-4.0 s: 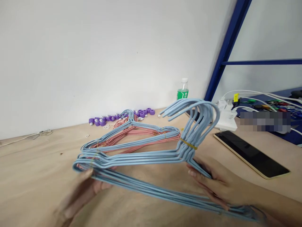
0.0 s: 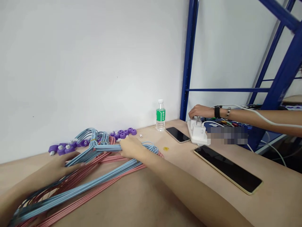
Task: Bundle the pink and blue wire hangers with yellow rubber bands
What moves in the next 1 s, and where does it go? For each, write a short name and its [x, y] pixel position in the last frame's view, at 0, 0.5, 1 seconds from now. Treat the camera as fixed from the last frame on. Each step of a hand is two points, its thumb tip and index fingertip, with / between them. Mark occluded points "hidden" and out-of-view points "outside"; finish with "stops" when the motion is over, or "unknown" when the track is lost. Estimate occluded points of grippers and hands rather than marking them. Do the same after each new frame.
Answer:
bundle of blue wire hangers: [92, 164] [99, 162] [92, 163]
right hand: [118, 153]/[120, 149] [114, 145]/[119, 139] [116, 145]/[112, 138]

